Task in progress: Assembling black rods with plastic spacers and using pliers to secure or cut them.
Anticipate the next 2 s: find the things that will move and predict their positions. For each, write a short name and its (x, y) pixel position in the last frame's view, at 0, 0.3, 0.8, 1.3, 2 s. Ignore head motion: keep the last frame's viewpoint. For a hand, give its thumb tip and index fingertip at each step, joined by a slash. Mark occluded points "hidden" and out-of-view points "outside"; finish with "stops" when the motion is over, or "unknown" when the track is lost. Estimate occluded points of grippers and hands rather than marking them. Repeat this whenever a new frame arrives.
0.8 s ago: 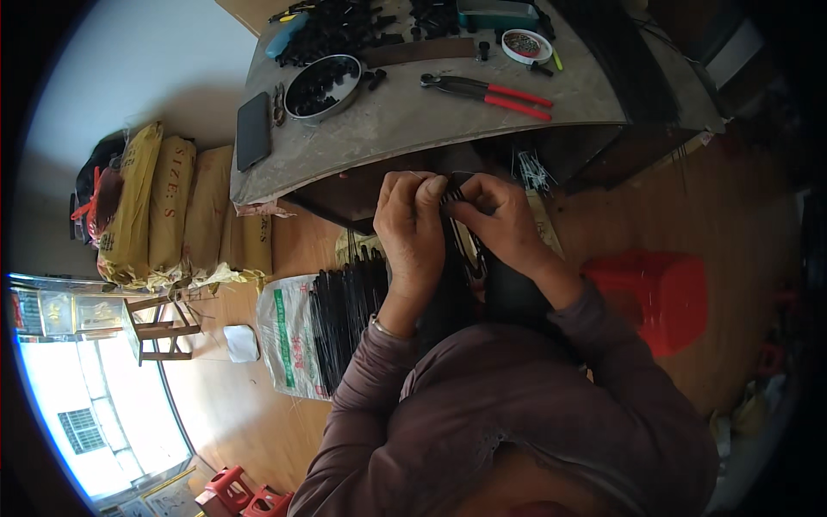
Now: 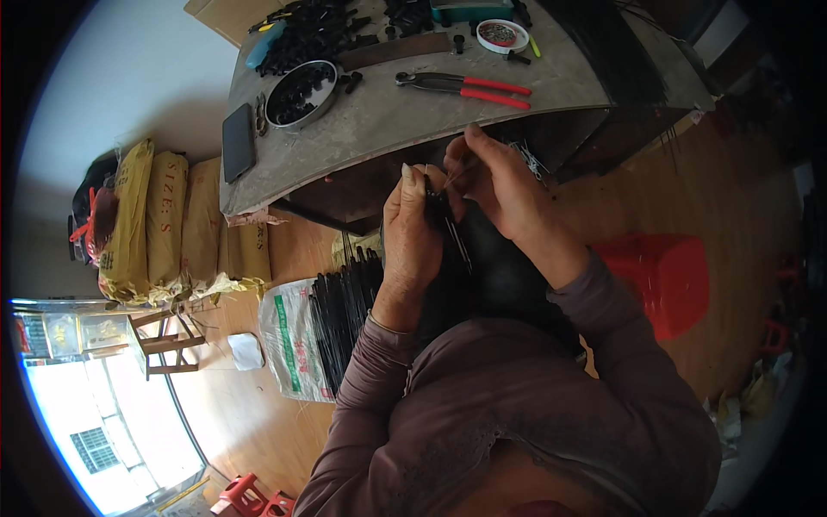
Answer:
left hand: (405, 166)/(443, 194) (399, 161)/(426, 185) (407, 169)/(433, 174) (405, 167)/(429, 168) (406, 163)/(430, 175)
right hand: (468, 135)/(452, 164) (452, 190)/(442, 185) (440, 196)/(439, 201) (449, 192)/(449, 192) (439, 201)/(448, 161)

